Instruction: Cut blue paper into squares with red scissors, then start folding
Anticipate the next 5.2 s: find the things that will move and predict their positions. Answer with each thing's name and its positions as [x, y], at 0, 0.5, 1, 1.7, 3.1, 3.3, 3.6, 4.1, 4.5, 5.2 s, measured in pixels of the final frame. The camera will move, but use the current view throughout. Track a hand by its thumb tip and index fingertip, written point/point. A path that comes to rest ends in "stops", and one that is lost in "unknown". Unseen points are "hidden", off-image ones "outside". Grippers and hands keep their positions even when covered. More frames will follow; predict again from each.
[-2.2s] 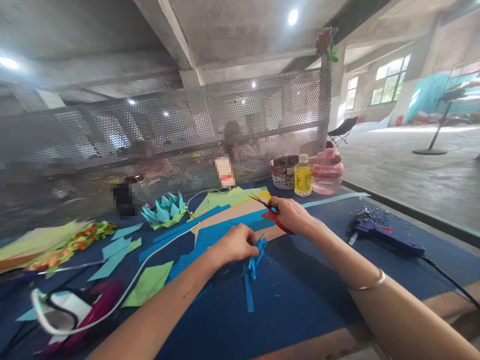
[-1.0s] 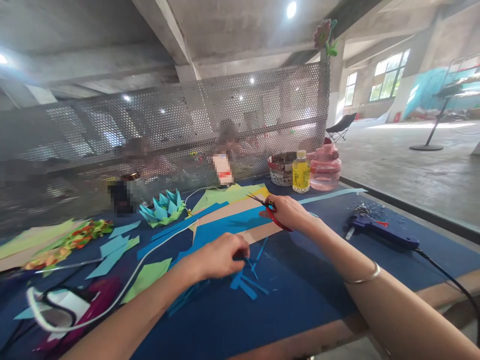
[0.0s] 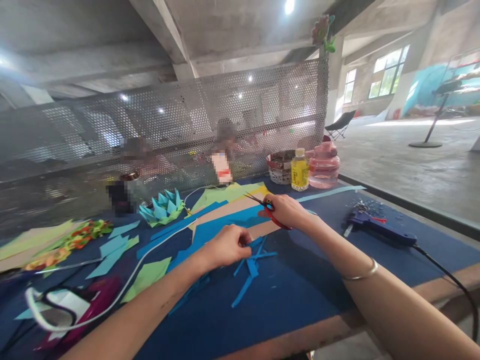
red and yellow scissors: [268, 206] [268, 207] [268, 207] [252, 224] stops
bunch of thin blue paper scraps: [251, 262] [257, 261] [249, 272] [221, 257] [202, 240] [207, 242] [275, 184] [278, 202] stops
left hand: [246, 250]/[248, 251] [263, 250]/[263, 247] [247, 261]/[249, 262] [221, 256]/[227, 254] [224, 243]/[227, 238] [223, 239]/[231, 236] [226, 241]/[234, 234] [228, 243]/[234, 236] [222, 236]/[225, 237] [197, 240]/[197, 237]
right hand: [259, 212]/[266, 206] [259, 213]/[265, 206] [259, 213]/[265, 206] [245, 263]/[243, 254] [220, 244]/[227, 251] [232, 237]/[225, 240] [284, 187]/[285, 188] [302, 183]/[303, 186] [252, 228]/[246, 233] [294, 195]/[292, 200]

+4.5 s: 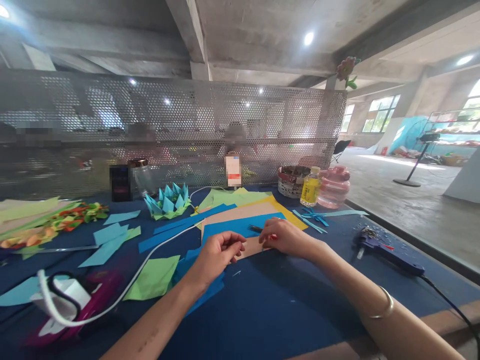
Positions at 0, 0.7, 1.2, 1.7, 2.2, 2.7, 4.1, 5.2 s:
stack of blue paper squares: [197, 275] [197, 275] [200, 289] [205, 291] [222, 270] [242, 232] [252, 220] [218, 263]
light blue paper square: hidden [150, 313] [150, 313] [150, 313] [150, 313] [201, 257] [143, 274] [143, 274]
left hand: [247, 242]/[247, 243] [219, 243]/[217, 240] [207, 283]/[204, 251] [205, 285]/[206, 255] [232, 255]/[227, 254] [211, 239]/[214, 233] [214, 246]/[214, 241] [216, 230]/[217, 221]
right hand: [269, 238]/[263, 242] [311, 211]/[307, 216] [247, 244]/[244, 244] [241, 256]/[237, 255] [236, 262]/[236, 235] [252, 228]/[252, 225] [263, 217]/[261, 209] [243, 253]/[239, 252]

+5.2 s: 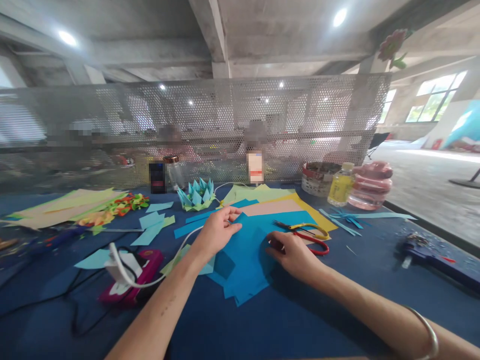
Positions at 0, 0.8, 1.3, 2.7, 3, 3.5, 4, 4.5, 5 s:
stack of blue paper squares: [247, 255] [246, 272] [245, 269] [244, 226] [252, 233] [256, 237] [263, 240] [261, 245] [267, 238]
left hand: [243, 224]/[243, 215] [246, 250]/[251, 239] [232, 226]/[238, 222] unknown
right hand: [269, 249]/[265, 247] [286, 222]/[284, 216] [272, 250]/[266, 238] [286, 229]/[289, 235] [278, 237]/[282, 240] [279, 237]/[285, 240] [282, 225]/[279, 215] [281, 230]/[287, 234] [291, 216]/[291, 218]

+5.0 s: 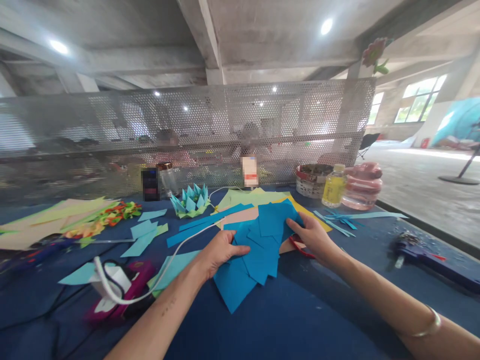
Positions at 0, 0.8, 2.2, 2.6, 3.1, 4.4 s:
stack of blue paper squares: [260, 243] [260, 239] [290, 213] [279, 218] [274, 224] [268, 230]
left hand: [257, 250]/[253, 243] [253, 240]/[248, 238] [251, 240]/[248, 240] [251, 242]/[239, 246] [247, 247]/[230, 253] [258, 236]/[259, 238]
right hand: [284, 220]/[285, 221] [278, 232]/[275, 229] [290, 212]/[294, 212] [292, 208]/[294, 215] [290, 214]/[287, 219] [284, 222]/[281, 225]

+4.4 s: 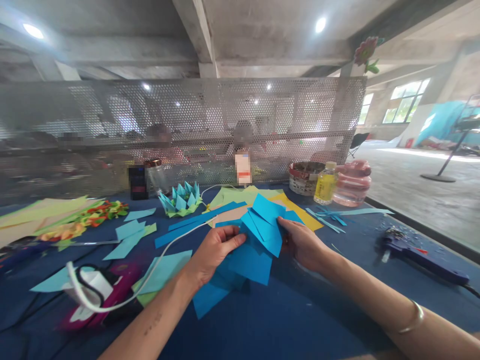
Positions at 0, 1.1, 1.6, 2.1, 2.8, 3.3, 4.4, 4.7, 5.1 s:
stack of blue paper squares: [260, 228] [265, 218] [274, 213] [271, 217] [254, 233] [219, 271] [217, 288] [228, 293] [228, 293]
long wide blue paper strip: [229, 224] [229, 224] [229, 224] [229, 224] [229, 224] [229, 224] [229, 224] [259, 225] [258, 214]
left hand: [250, 235]/[251, 237] [235, 220]/[241, 221] [243, 246]/[232, 242] [229, 222]/[223, 231] [239, 264]/[236, 243] unknown
right hand: [276, 219]/[273, 223] [276, 217]/[282, 214] [282, 212]/[286, 209] [278, 216]/[280, 209] [268, 227]/[268, 224] [246, 252]/[251, 240] [260, 250]/[259, 254] [262, 255]/[259, 260] [263, 255]/[258, 257]

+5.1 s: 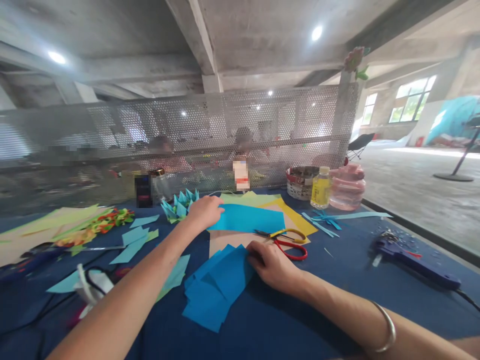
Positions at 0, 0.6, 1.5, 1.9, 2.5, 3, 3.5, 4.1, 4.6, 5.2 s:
long wide blue paper strip: [247, 219] [246, 224] [242, 240] [241, 242] [241, 242] [240, 244] [228, 238] [237, 228] stops
left hand: [223, 210]/[223, 212] [238, 235]/[241, 238] [242, 248]/[246, 245] [238, 248]/[243, 248] [240, 250]/[245, 248] [239, 248]/[244, 246] [232, 240]/[240, 236] [224, 219]/[239, 226] [238, 231]/[253, 245] [245, 244]/[253, 248]
right hand: [254, 259]/[249, 261] [254, 237]/[259, 243] [251, 246]/[254, 250] [250, 246]/[254, 250] [249, 248]/[253, 251] [249, 243]/[257, 243] [250, 230]/[255, 241] [252, 232]/[261, 243] [250, 231]/[258, 244] [249, 232]/[258, 247]

